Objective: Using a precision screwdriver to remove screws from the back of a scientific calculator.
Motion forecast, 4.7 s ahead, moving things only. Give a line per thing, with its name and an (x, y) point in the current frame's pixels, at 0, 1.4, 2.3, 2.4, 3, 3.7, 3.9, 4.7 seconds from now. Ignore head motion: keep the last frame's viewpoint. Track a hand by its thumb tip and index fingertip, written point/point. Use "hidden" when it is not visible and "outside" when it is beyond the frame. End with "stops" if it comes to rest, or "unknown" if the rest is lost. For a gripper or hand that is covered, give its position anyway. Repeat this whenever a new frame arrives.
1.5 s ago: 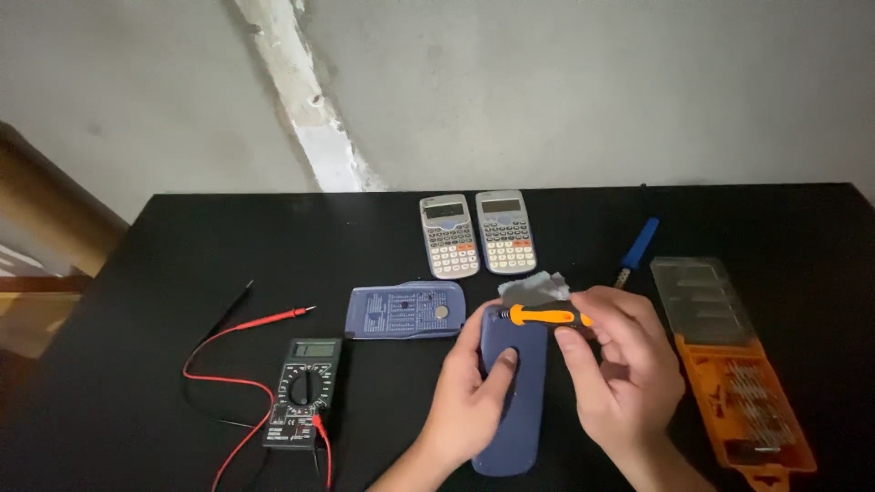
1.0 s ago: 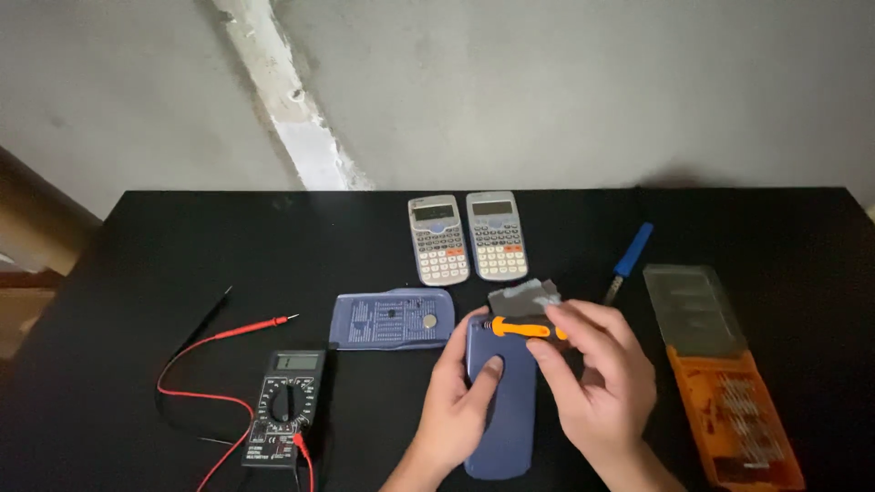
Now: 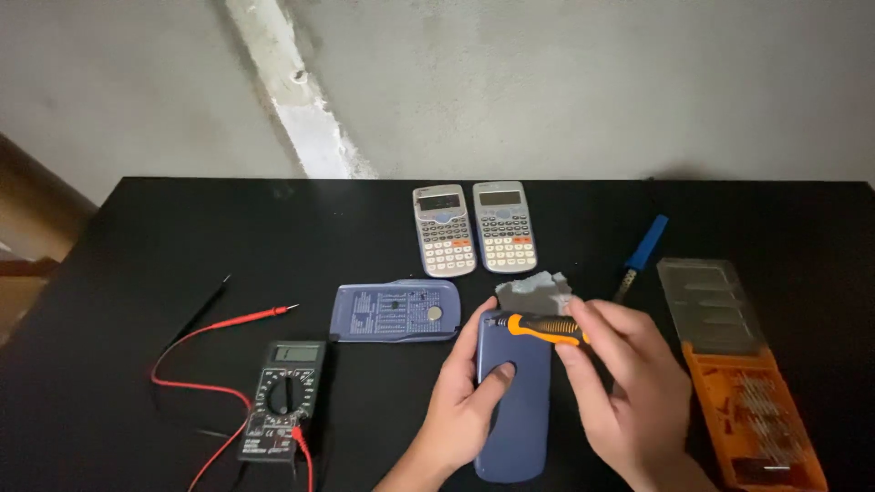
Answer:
blue-backed scientific calculator: (515, 396) (515, 398) (515, 399) (516, 400) (517, 394) (527, 372) (518, 382) (513, 395)
orange and black precision screwdriver: (543, 327) (529, 330) (530, 330) (529, 328) (538, 317) (583, 298) (584, 312) (585, 306)
left hand: (504, 375)/(497, 305) (506, 376)/(499, 306) (505, 376)/(503, 310) (505, 376)/(500, 314) (507, 373)/(486, 302) (523, 350)/(505, 266) (518, 361)/(494, 265) (509, 369)/(501, 294)
right hand: (561, 350)/(575, 305) (536, 360)/(551, 315) (542, 350)/(553, 313) (545, 347)/(551, 311) (553, 338)/(551, 298) (605, 317)/(616, 279) (605, 334)/(617, 295) (611, 331)/(631, 284)

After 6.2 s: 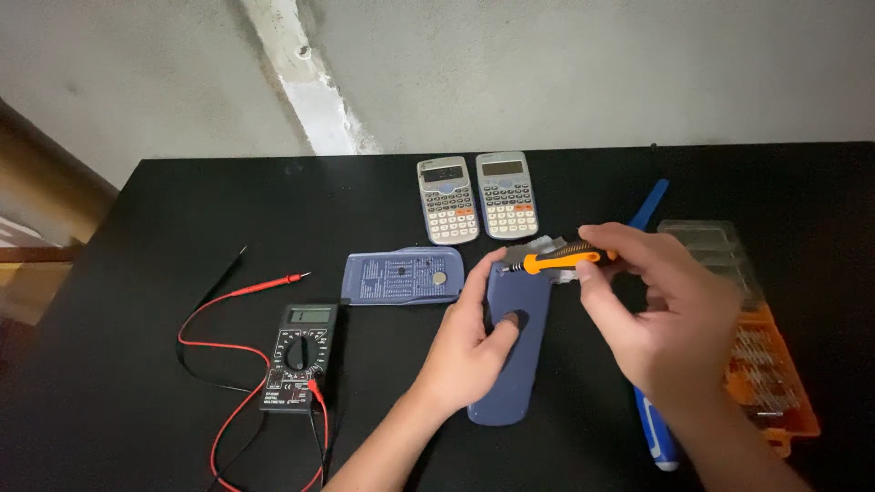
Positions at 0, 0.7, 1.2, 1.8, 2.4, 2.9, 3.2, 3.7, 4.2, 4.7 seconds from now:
blue-backed scientific calculator: (515, 343) (519, 357) stops
orange and black precision screwdriver: (561, 257) (543, 267) (530, 269) stops
left hand: (509, 323)/(504, 252) (514, 334)/(512, 267) (510, 335)/(511, 273) stops
right hand: (584, 276)/(597, 229) (555, 288)/(571, 240) (543, 284)/(548, 250) (546, 287)/(547, 251) (554, 279)/(554, 238) (543, 287)/(549, 254) (553, 280)/(554, 239) (539, 288)/(547, 257) (550, 278)/(555, 245) (553, 280)/(552, 247)

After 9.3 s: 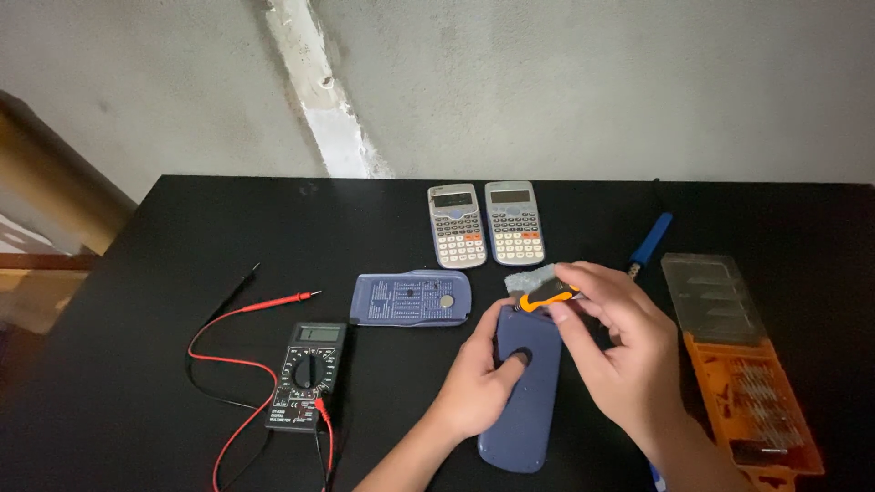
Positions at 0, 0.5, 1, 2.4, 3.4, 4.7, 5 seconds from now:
orange and black precision screwdriver: (545, 294) (544, 294) (606, 290) (543, 282) (423, 226) (418, 247) (412, 253)
left hand: (517, 362)/(522, 301) (517, 361)/(524, 304) (518, 361)/(521, 301) (515, 365)/(520, 305) (521, 366)/(528, 321) (517, 367)/(526, 319) (520, 366)/(527, 326)
right hand: (558, 314)/(564, 273) (560, 305)/(566, 274) (632, 289)/(622, 248) (517, 326)/(518, 320) (414, 265)/(425, 266) (415, 288)/(414, 289) (409, 295)/(412, 295)

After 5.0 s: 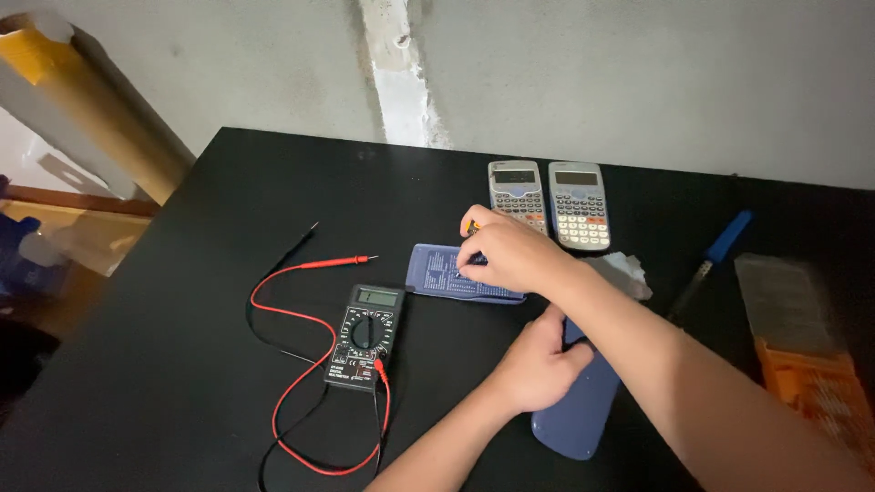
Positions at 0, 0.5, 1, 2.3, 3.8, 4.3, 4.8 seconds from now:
orange and black precision screwdriver: (473, 228) (473, 231) (497, 234) (522, 222) (521, 221) (656, 235) (665, 350)
left hand: (583, 351)/(590, 313) (584, 353)/(591, 313) (582, 353)/(589, 303) (581, 352)/(592, 302) (582, 352)/(593, 300) (580, 345)/(583, 283) (591, 346)/(590, 302)
right hand: (467, 270)/(468, 271) (468, 278)/(466, 275) (488, 285)/(485, 279) (509, 264)/(508, 263) (510, 268)/(510, 267) (630, 255)/(646, 194) (626, 351)/(628, 321)

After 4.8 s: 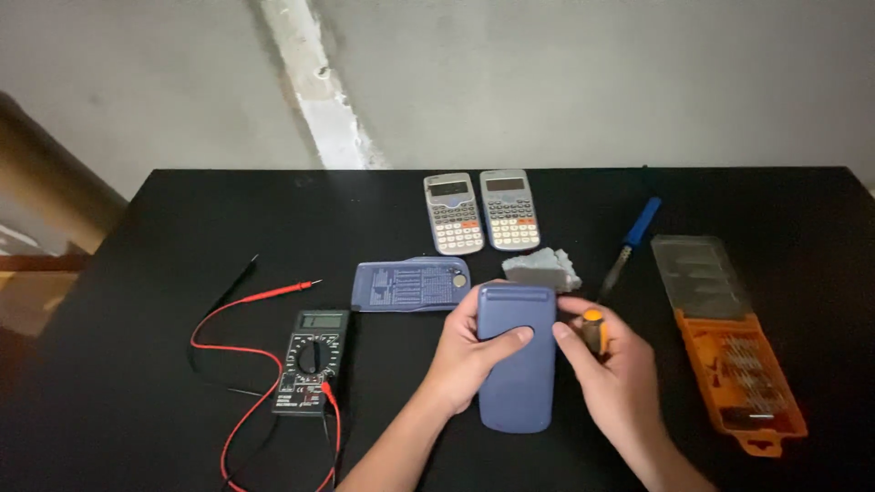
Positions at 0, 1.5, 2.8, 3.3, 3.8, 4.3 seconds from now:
blue-backed scientific calculator: (517, 357) (498, 369) stops
orange and black precision screwdriver: (593, 331) (604, 312) (596, 311) (595, 304) (583, 295) (580, 295)
left hand: (523, 337)/(520, 296) (459, 281)/(528, 290) (466, 285)/(524, 288) stops
right hand: (559, 337)/(560, 308) (574, 303)/(575, 293) (561, 303)/(569, 288) (552, 306)/(583, 280) (558, 313)/(609, 274) (558, 313)/(610, 264)

